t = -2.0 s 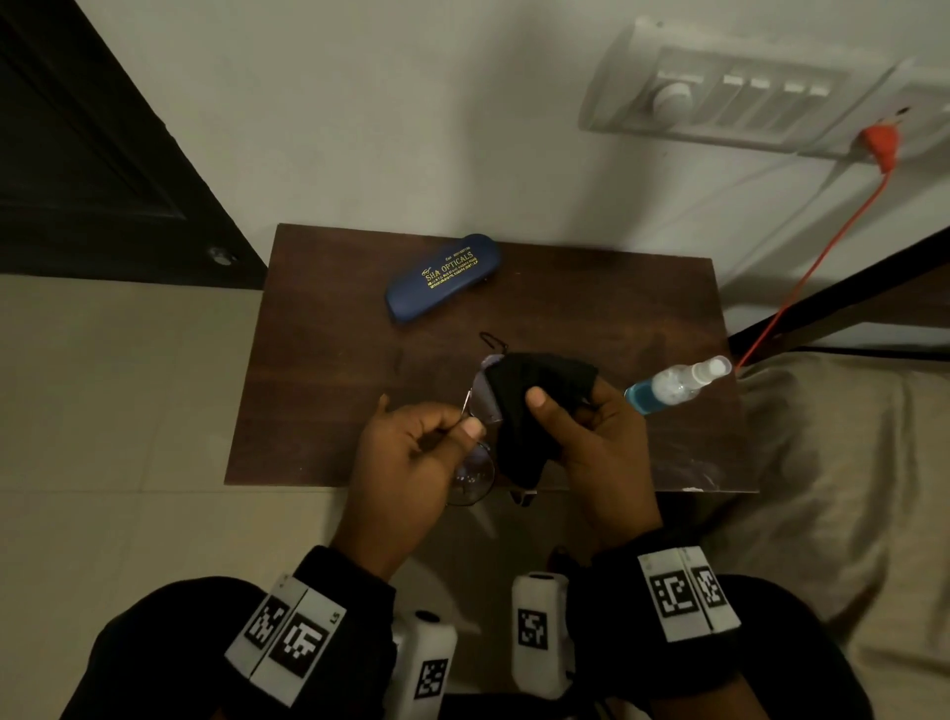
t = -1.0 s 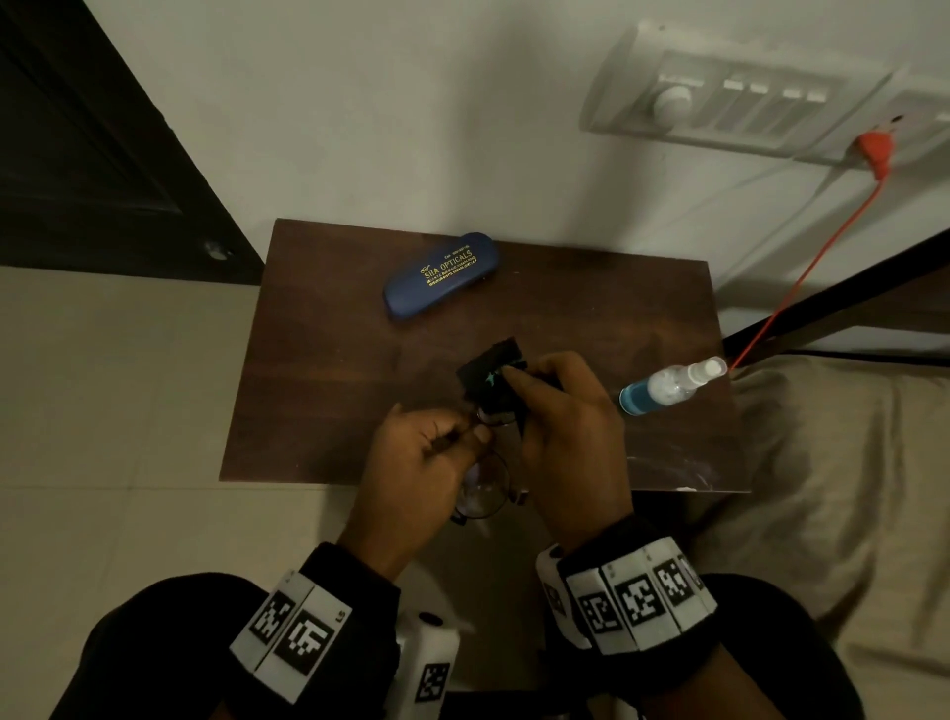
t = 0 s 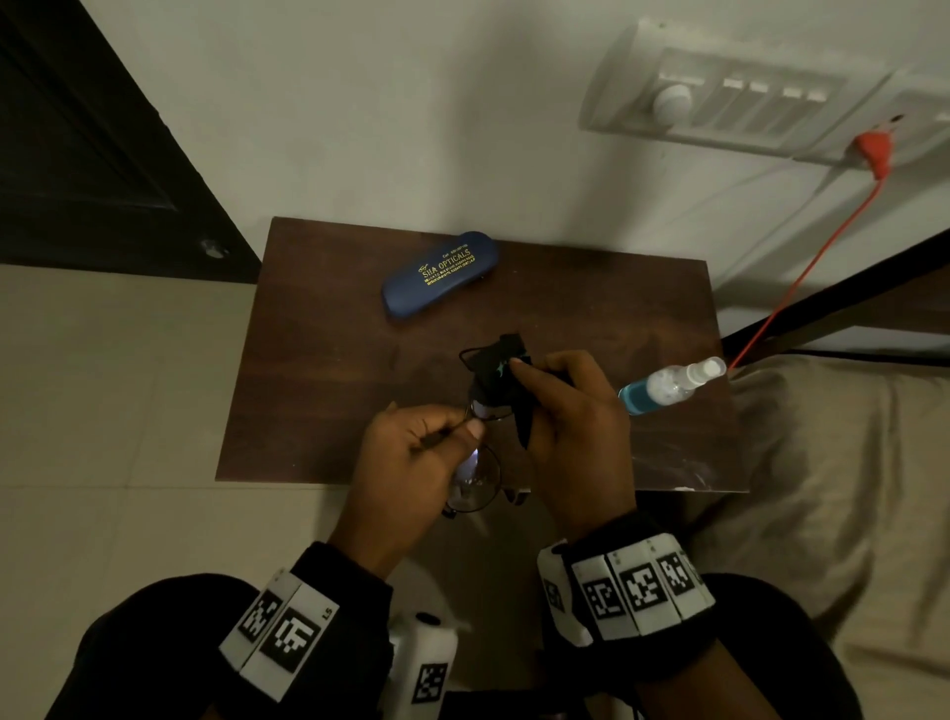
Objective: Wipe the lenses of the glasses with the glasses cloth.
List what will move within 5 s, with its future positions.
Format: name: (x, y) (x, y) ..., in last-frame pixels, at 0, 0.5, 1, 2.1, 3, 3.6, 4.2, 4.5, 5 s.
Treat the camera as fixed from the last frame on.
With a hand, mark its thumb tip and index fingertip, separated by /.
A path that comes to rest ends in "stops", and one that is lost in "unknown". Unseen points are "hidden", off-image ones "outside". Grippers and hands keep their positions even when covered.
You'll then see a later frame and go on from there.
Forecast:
thin-framed eyeglasses: (481, 428) (479, 441) (476, 432) (440, 387) stops
black glasses cloth: (503, 374) (476, 382) (463, 397) (458, 459) (460, 462) (477, 441) (453, 428) (459, 421) (447, 431)
left hand: (477, 417)/(481, 442) (476, 424)/(480, 445) (463, 428)/(472, 432) (434, 383)/(452, 395) (434, 387)/(445, 396) (436, 401)/(446, 394) (438, 393)/(456, 391) (438, 390)/(458, 391) (434, 392)/(450, 394)
right hand: (525, 388)/(512, 362) (504, 394)/(485, 371) (493, 415)/(474, 387) (487, 489)/(464, 445) (487, 488)/(467, 446) (507, 480)/(490, 434) (479, 456)/(457, 415) (486, 450)/(466, 408) (465, 477)/(441, 433)

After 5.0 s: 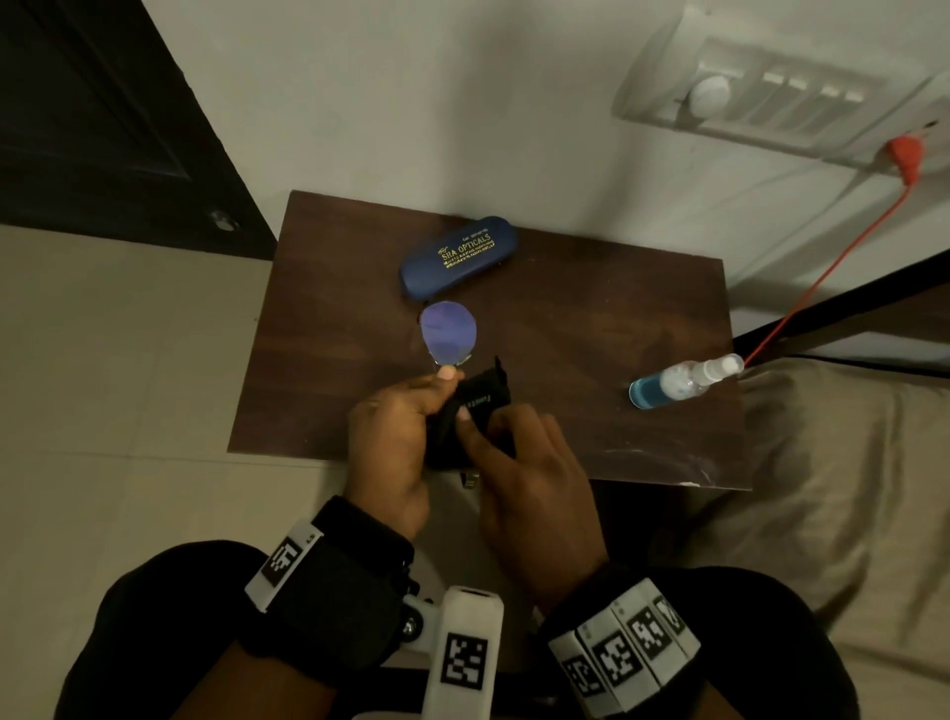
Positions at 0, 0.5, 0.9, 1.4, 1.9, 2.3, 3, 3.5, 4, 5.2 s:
thin-framed eyeglasses: (454, 368) (445, 344) (497, 383) (516, 404) (507, 410) (498, 423) (496, 430) (499, 433) (496, 438) (477, 404)
black glasses cloth: (468, 413) (508, 455) (530, 423) (546, 421) (538, 423) (568, 363) (514, 398) (516, 399) (511, 397) (551, 428)
left hand: (456, 373)/(471, 376) (440, 347)/(452, 341) (491, 394)/(504, 372) (483, 395)/(503, 381) (494, 403)/(499, 414) (487, 417)/(496, 428) (484, 427)/(497, 435) (494, 426)/(498, 443) (491, 435)/(486, 457) (467, 395)/(475, 403)
right hand: (484, 458)/(461, 414) (530, 441)/(516, 415) (554, 384)/(528, 384) (550, 381)/(529, 399) (536, 368)/(531, 419) (576, 356)/(560, 396) (534, 426)/(514, 394) (535, 423)/(519, 388) (522, 427)/(513, 386) (551, 435)/(538, 423)

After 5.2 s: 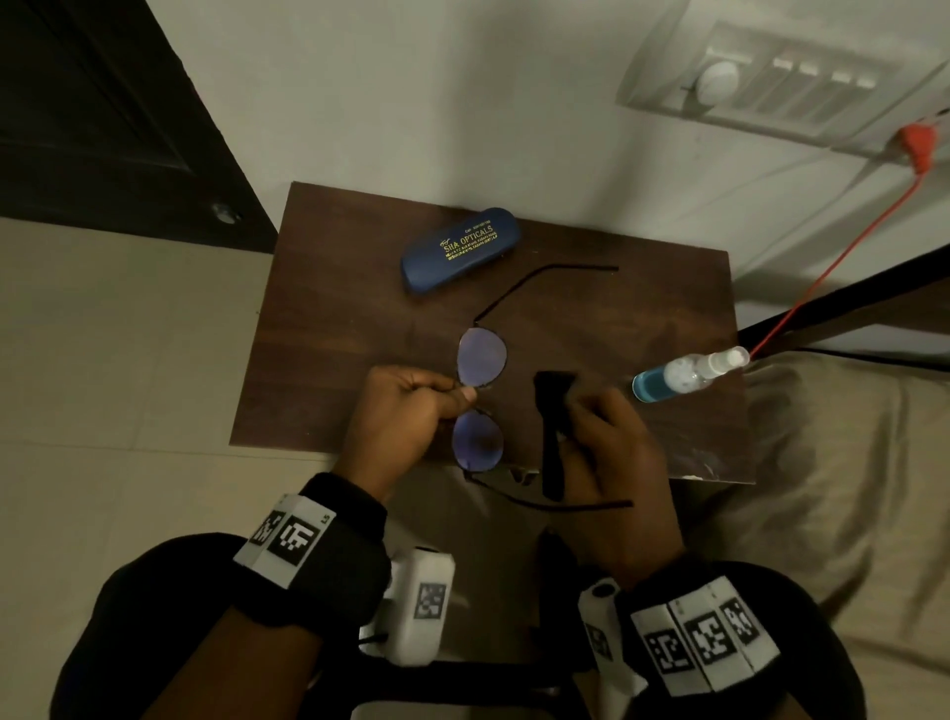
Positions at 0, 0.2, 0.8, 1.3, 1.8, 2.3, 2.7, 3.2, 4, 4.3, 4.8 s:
thin-framed eyeglasses: (479, 398) (480, 388) (474, 388) (476, 388) (475, 390) (473, 392) (496, 415) (509, 420) (518, 447) (512, 445) (505, 431)
black glasses cloth: (554, 422) (489, 440) (485, 442) (489, 434) (488, 442) (495, 449) (579, 395) (543, 402) (534, 412) stops
left hand: (469, 388)/(478, 397) (475, 391)/(481, 396) (468, 395)/(473, 400) (465, 390)/(465, 408) (468, 391)/(471, 401) (464, 391)/(463, 411) (487, 409)/(481, 429) (496, 418)/(496, 428) (516, 434)/(511, 455) (510, 428)/(514, 445) (501, 416)/(494, 444)
right hand: (554, 429)/(541, 417) (516, 464)/(503, 456) (511, 482)/(478, 443) (527, 467)/(499, 418) (525, 479)/(482, 442) (521, 477)/(489, 444) (606, 369)/(591, 367) (564, 380)/(546, 409) (540, 398)/(560, 365) (520, 417)/(582, 334) (524, 410)/(577, 338)

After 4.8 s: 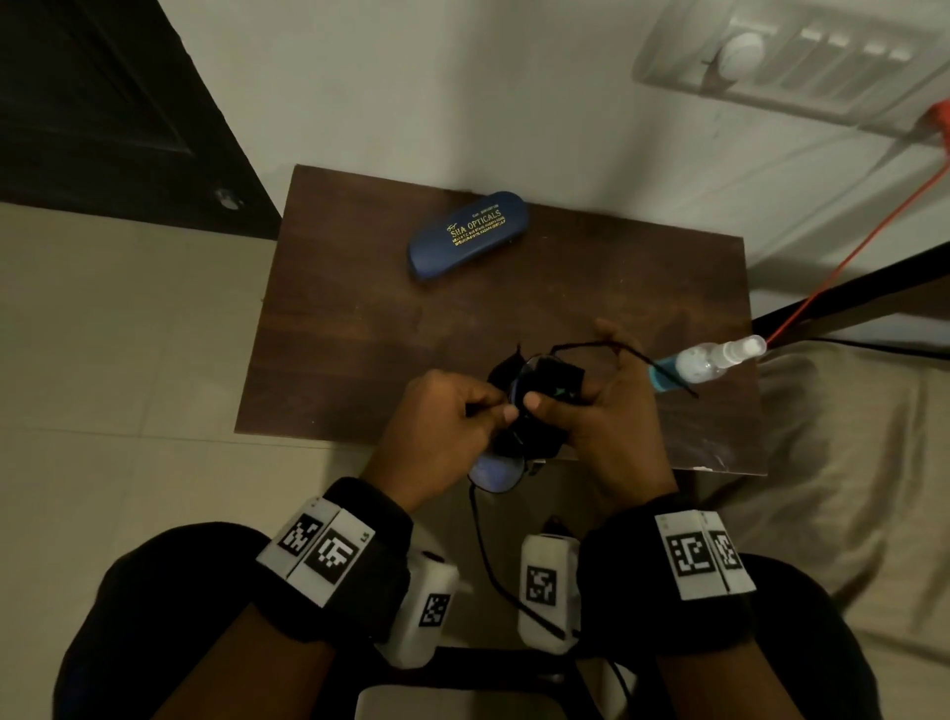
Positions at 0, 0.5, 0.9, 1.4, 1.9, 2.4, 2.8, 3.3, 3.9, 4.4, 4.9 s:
thin-framed eyeglasses: (514, 420) (514, 413) (517, 425) (513, 415) (517, 426) (511, 418) (508, 413) (493, 384) (502, 370) (504, 380) (496, 379)
black glasses cloth: (540, 398) (544, 396) (546, 392) (546, 403) (543, 397) (539, 403) (548, 396) (547, 407) (503, 425) (513, 432) (526, 426)
left hand: (509, 405)/(502, 433) (507, 397)/(508, 418) (511, 407)/(491, 439) (509, 398)/(481, 436) (517, 405)/(496, 441) (508, 401)/(500, 429) (500, 397)/(490, 430) (483, 371)/(484, 396) (491, 363)/(498, 366) (497, 374)/(501, 385) (483, 373)/(490, 387)
right hand: (533, 399)/(588, 325) (537, 384)/(577, 348) (572, 367)/(558, 362) (560, 371)/(546, 361) (540, 389)/(558, 368) (537, 402)/(572, 339) (543, 378)/(559, 341) (571, 378)/(562, 370) (492, 437)/(537, 364) (494, 432)/(548, 361) (507, 409)/(553, 367)

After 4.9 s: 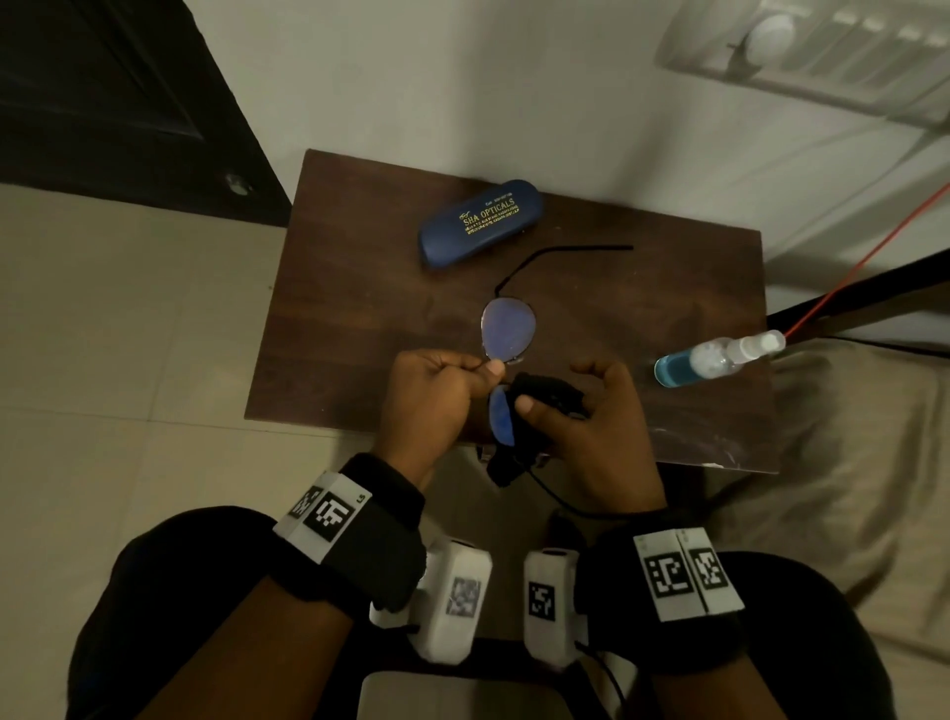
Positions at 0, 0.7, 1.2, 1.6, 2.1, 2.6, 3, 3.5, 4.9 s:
thin-framed eyeglasses: (508, 370) (522, 374) (513, 370) (503, 368) (520, 377) (518, 377) (517, 379) (525, 376) (525, 390)
black glasses cloth: (537, 417) (526, 420) (533, 422) (555, 440) (550, 385) (534, 401) (542, 407) (536, 410) (559, 397)
left hand: (495, 363)/(502, 378) (515, 368)/(520, 373) (508, 365)/(517, 379) (493, 360)/(502, 373) (509, 370)/(520, 383) (506, 377)/(515, 372) (502, 375)/(510, 378) (513, 372)/(520, 370) (507, 388)/(512, 394)
right hand: (518, 399)/(566, 358) (512, 419)/(540, 352) (508, 393)/(546, 352) (535, 398)/(537, 413) (546, 382)/(527, 368) (525, 394)/(524, 379) (535, 386)/(521, 380) (539, 377)/(524, 377) (538, 391)/(530, 374)

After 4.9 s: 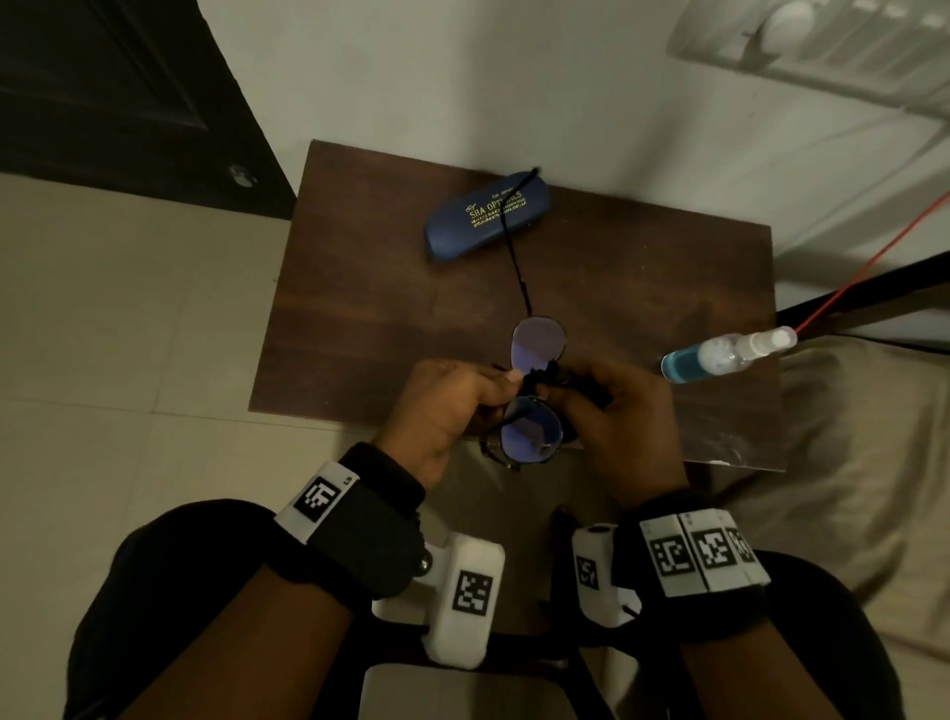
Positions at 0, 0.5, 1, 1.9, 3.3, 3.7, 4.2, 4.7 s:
thin-framed eyeglasses: (531, 384) (532, 388) (537, 384) (511, 362) (529, 388) (503, 371) (516, 391) (536, 395)
black glasses cloth: (566, 392) (569, 384) (574, 376) (575, 397) (582, 394) (622, 371) (522, 377) (579, 425)
left hand: (513, 383)/(518, 389) (517, 379)/(525, 387) (520, 380)/(519, 397) (498, 360)/(508, 371) (528, 386)/(528, 393) (503, 352)/(497, 380) (511, 385)/(502, 416) (531, 409)/(525, 423)
right hand: (545, 386)/(536, 368) (558, 365)/(556, 358) (547, 370)/(543, 359) (587, 367)/(581, 348) (611, 344)/(596, 342) (663, 334)/(659, 304) (546, 374)/(533, 358) (593, 381)/(577, 364)

